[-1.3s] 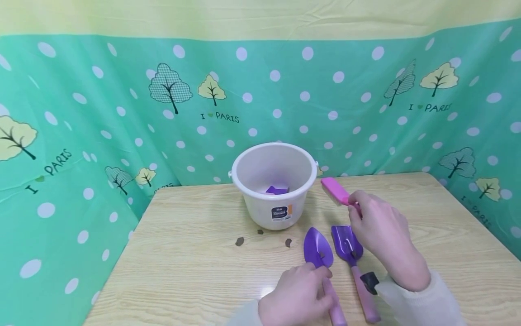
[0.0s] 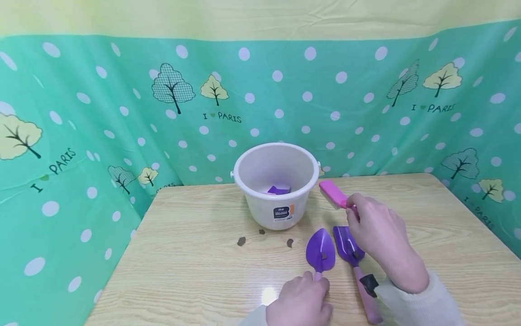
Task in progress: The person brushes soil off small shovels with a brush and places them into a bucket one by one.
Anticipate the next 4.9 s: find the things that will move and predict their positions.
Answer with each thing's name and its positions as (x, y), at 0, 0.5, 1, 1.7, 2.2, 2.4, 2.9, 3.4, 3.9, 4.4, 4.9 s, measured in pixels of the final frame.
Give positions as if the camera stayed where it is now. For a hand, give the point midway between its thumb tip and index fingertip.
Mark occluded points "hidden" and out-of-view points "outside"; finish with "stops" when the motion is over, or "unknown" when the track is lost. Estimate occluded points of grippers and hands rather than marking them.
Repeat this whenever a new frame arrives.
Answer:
pink scrub brush: (339, 197) (338, 198) (337, 199) (336, 200) (334, 202) (333, 203) (332, 208) (326, 216) (318, 225) (293, 237) (285, 249)
pointed purple shovel with pink handle: (318, 272) (315, 271) (309, 274) (298, 273) (292, 272) (290, 272) (280, 270) (271, 263) (265, 256) (262, 256) (259, 255)
left hand: (324, 307) (315, 299) (302, 287) (284, 283) (279, 282) (277, 284) (269, 280) (258, 273) (251, 268) (249, 267) (247, 265)
right hand: (349, 210) (347, 211) (346, 211) (344, 213) (343, 214) (342, 216) (342, 218) (336, 226) (327, 235) (304, 246) (296, 258)

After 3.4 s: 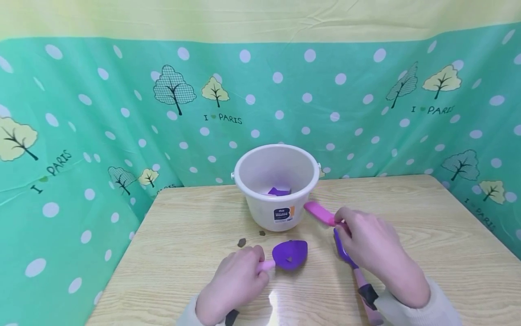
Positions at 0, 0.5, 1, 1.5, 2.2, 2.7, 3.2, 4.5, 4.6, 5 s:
pink scrub brush: (326, 216) (318, 225) (293, 238) (285, 250) (289, 248) (294, 247) (300, 243) (285, 255) (287, 255) (293, 248)
pointed purple shovel with pink handle: (271, 264) (265, 257) (262, 256) (259, 255) (258, 257) (261, 260) (262, 261) stops
left hand: (259, 274) (251, 268) (249, 267) (248, 265) (246, 268) (247, 271) stops
right hand: (336, 226) (327, 235) (305, 247) (296, 258) (299, 262) (303, 256) (307, 252) (296, 266) (297, 267) (302, 261)

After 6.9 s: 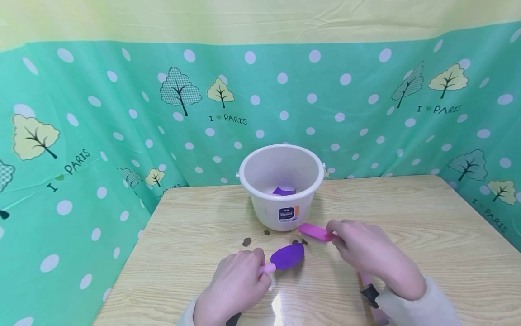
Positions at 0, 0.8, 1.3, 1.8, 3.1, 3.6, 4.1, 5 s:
pink scrub brush: (322, 235) (323, 234) (323, 234) (315, 234) (292, 243) (303, 240) (304, 236) (292, 242)
pointed purple shovel with pink handle: (272, 266) (275, 263) (277, 262) (276, 263) (271, 254) stops
left hand: (258, 278) (257, 268) (264, 275) (261, 275) (260, 263) stops
right hand: (330, 242) (332, 240) (331, 240) (325, 240) (307, 260) (313, 256) (313, 250) (307, 259)

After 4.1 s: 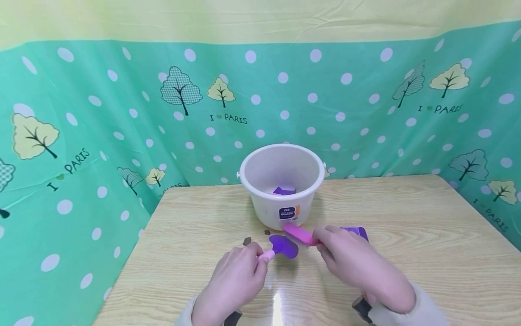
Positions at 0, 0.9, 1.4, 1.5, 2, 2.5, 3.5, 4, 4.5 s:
pink scrub brush: (305, 236) (293, 242) (303, 238) (304, 238) (314, 238) (329, 226) (347, 199) stops
pointed purple shovel with pink handle: (271, 254) (271, 254) (272, 253) (272, 253) (275, 252) (279, 253) (286, 251) (284, 237) (270, 218)
left hand: (261, 262) (261, 262) (261, 262) (262, 262) (262, 262) (263, 263) (266, 262) (265, 251) (256, 235)
right hand: (314, 250) (308, 259) (314, 254) (315, 254) (324, 246) (338, 236) (357, 212) (358, 210) (354, 212)

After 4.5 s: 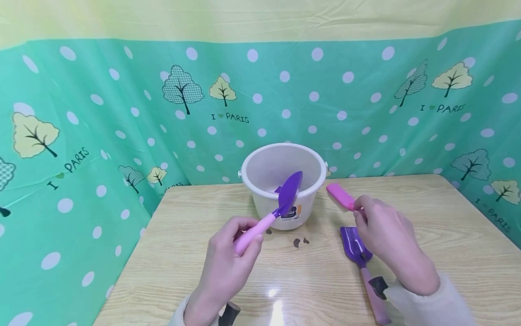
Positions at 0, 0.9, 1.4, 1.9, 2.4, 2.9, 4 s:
pointed purple shovel with pink handle: (272, 217) (269, 195) (274, 182) (279, 183) (280, 187) (281, 189) hidden
left hand: (258, 234) (252, 212) (262, 189) (274, 185) (275, 187) (277, 190) (287, 182)

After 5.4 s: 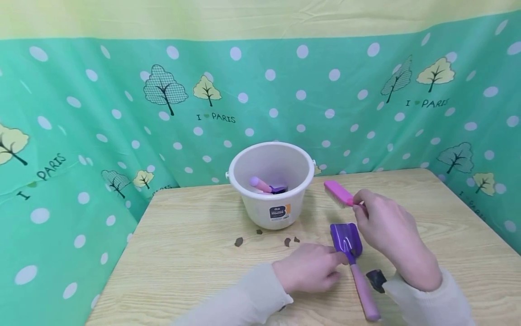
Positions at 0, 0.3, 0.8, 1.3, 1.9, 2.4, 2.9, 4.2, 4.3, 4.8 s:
pink scrub brush: (345, 196) (346, 196) (344, 196) (342, 197) (342, 198) (341, 198) (340, 198) (314, 225) (311, 227) (301, 241)
square purple shovel with pink handle: (353, 264) (354, 262) (353, 261) (345, 260) (334, 258) (323, 261) (312, 264) (285, 253) (282, 251) (275, 250)
left hand: (340, 273) (351, 275) (360, 286) (347, 284) (327, 278) (317, 272) (305, 274) (276, 261) (274, 259) (267, 258)
right hand: (356, 206) (357, 206) (355, 207) (352, 208) (352, 208) (352, 208) (351, 208) (326, 233) (324, 236) (315, 250)

